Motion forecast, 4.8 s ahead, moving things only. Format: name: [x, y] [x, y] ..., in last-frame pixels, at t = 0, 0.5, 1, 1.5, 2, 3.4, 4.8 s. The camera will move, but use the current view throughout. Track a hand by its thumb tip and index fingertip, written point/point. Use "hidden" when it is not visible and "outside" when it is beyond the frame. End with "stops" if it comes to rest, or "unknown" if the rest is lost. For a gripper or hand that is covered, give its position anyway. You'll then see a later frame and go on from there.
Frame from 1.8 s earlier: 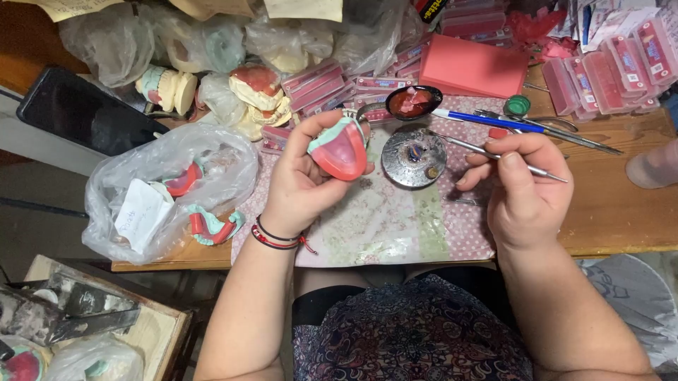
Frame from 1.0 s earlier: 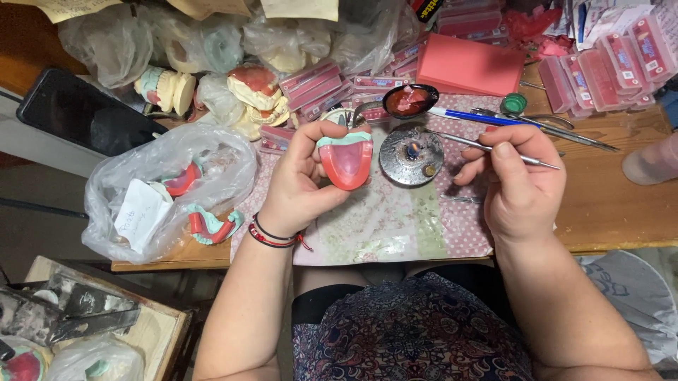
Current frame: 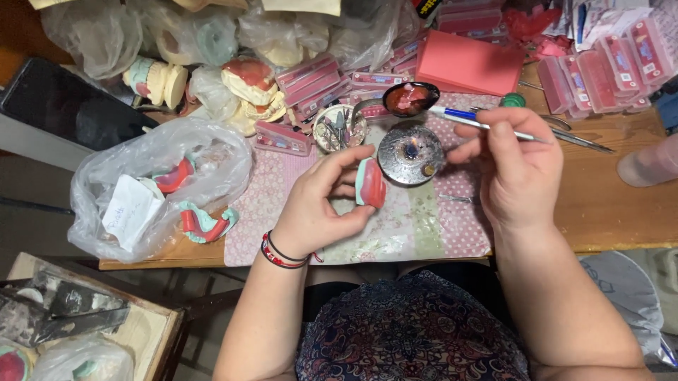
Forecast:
metal wax spatula: [482, 126] [452, 181] [478, 127] [479, 133] [444, 182] [472, 157] [469, 159]
right hand: [493, 119]/[483, 118] [465, 184]/[453, 178] [484, 122]/[473, 118] [490, 130]/[475, 124] [451, 187]/[440, 178] [468, 150]/[462, 151] [476, 157]/[460, 150]

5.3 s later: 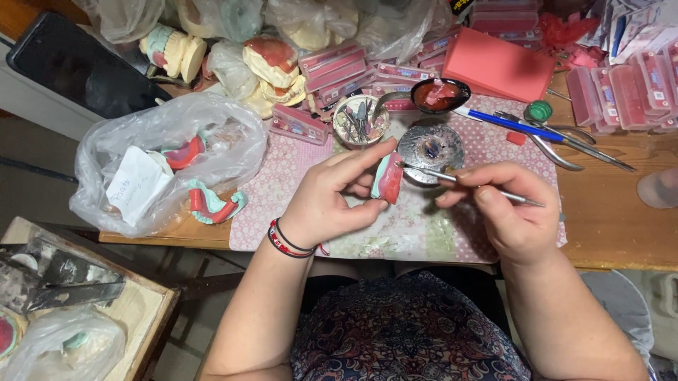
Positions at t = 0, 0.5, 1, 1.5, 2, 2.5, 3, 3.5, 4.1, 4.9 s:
metal wax spatula: [470, 185] [473, 183] [471, 178] [467, 187] [469, 189] [468, 189] [507, 131] [506, 142] [466, 190] [500, 161]
right hand: [478, 192]/[465, 180] [481, 191]/[469, 180] [478, 191]/[461, 173] [473, 200]/[457, 183] [478, 201]/[465, 188] [476, 201]/[460, 183] [510, 127]/[498, 118] [516, 142]/[499, 130] [471, 198]/[459, 185] [499, 153]/[493, 153]

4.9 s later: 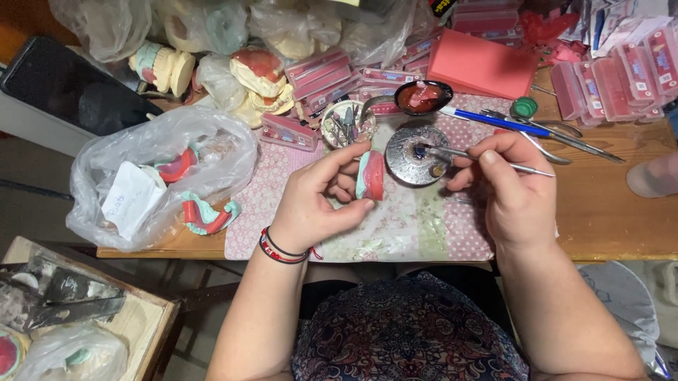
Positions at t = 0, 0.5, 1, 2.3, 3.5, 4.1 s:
metal wax spatula: [485, 160] [488, 161] [488, 161] [452, 203] [456, 206] [459, 198]
right hand: [483, 152]/[477, 152] [483, 152]/[474, 154] [483, 153]/[475, 153] [453, 211]/[430, 203] [459, 216]/[435, 206] [465, 214]/[441, 202]

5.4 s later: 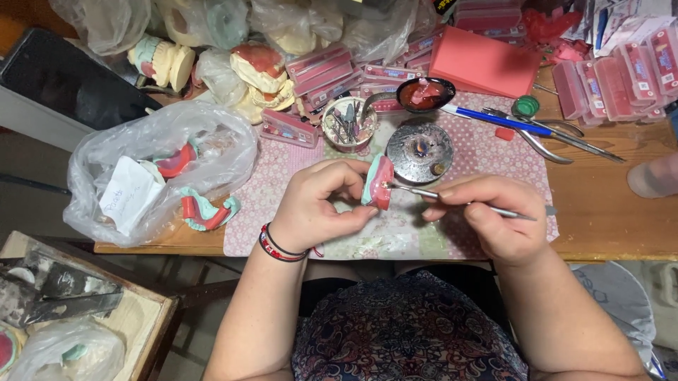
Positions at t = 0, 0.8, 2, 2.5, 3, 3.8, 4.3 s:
metal wax spatula: [459, 201] [453, 199] [469, 177] [450, 188] [457, 194] [451, 204] [451, 191]
left hand: [373, 207]/[355, 198] [375, 209]/[356, 197] [370, 205]/[362, 170] [370, 204]/[360, 164] [367, 205]/[359, 164] [365, 205]/[356, 163] [368, 209]/[360, 166]
right hand: [466, 212]/[443, 204] [464, 212]/[439, 198] [477, 183]/[461, 168] [456, 203]/[440, 189] [465, 210]/[450, 198] [461, 221]/[445, 208] [463, 209]/[446, 190]

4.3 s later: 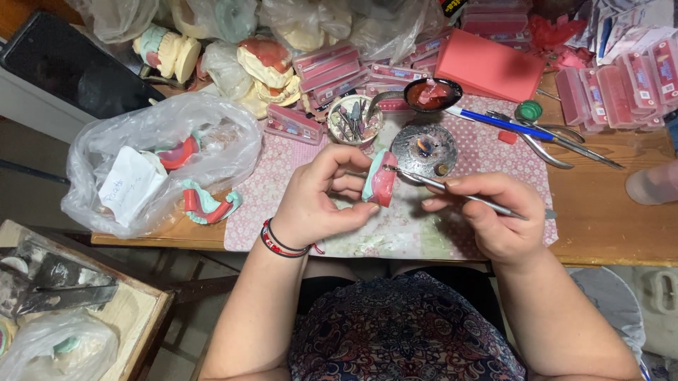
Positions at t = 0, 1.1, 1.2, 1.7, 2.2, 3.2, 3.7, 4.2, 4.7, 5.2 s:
teal dental cast with red wax rim and pink palate: [379, 178] [365, 165] [366, 168] [370, 177] [377, 180] [377, 184] [378, 185] [375, 188] [369, 177] [373, 176]
metal wax spatula: [456, 192] [496, 128] [495, 130] [476, 185] [457, 198] [463, 196] [449, 213] [457, 194] [506, 145] [495, 128]
left hand: [371, 208]/[365, 165] [374, 201]/[367, 135] [374, 203]/[369, 139] [377, 207]/[371, 154] [375, 209]/[372, 154] [377, 217]/[376, 158] [376, 217]/[376, 157] [374, 216]/[376, 159] [375, 209]/[371, 148] [377, 207]/[380, 147]
right hand: [468, 209]/[450, 191] [497, 124]/[487, 117] [498, 125]/[488, 118] [486, 195]/[470, 177] [456, 209]/[443, 199] [473, 210]/[460, 193] [459, 232]/[441, 215] [465, 217]/[450, 196] [502, 146]/[497, 133] [495, 126]/[488, 118]

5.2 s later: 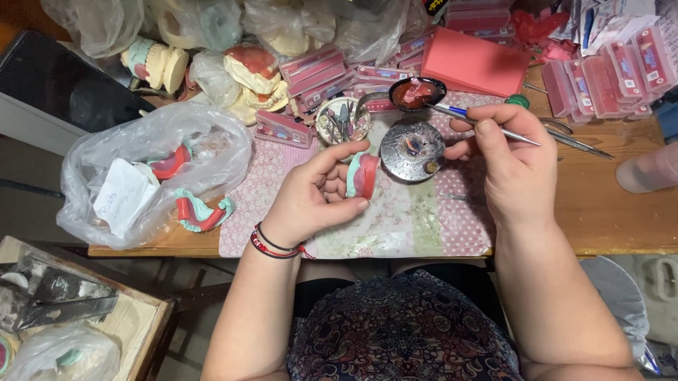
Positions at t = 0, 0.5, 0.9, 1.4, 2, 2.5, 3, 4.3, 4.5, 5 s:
metal wax spatula: [480, 123] [440, 189] [443, 186] [470, 165] [475, 161] [478, 161] [475, 162] [442, 196] stops
left hand: [368, 206]/[368, 147] [367, 208]/[364, 152] [368, 208]/[366, 154] [365, 206]/[363, 150] [357, 198]/[364, 140] [362, 207]/[366, 136] [364, 214]/[365, 155] [367, 214]/[368, 162] stops
right hand: [480, 120]/[473, 113] [447, 199]/[435, 187] [447, 200]/[434, 184] [481, 169]/[458, 157] [465, 156]/[459, 152] [468, 155]/[459, 153] [467, 158]/[458, 154] [440, 206]/[420, 194] [434, 209]/[414, 197] [440, 207]/[420, 196]

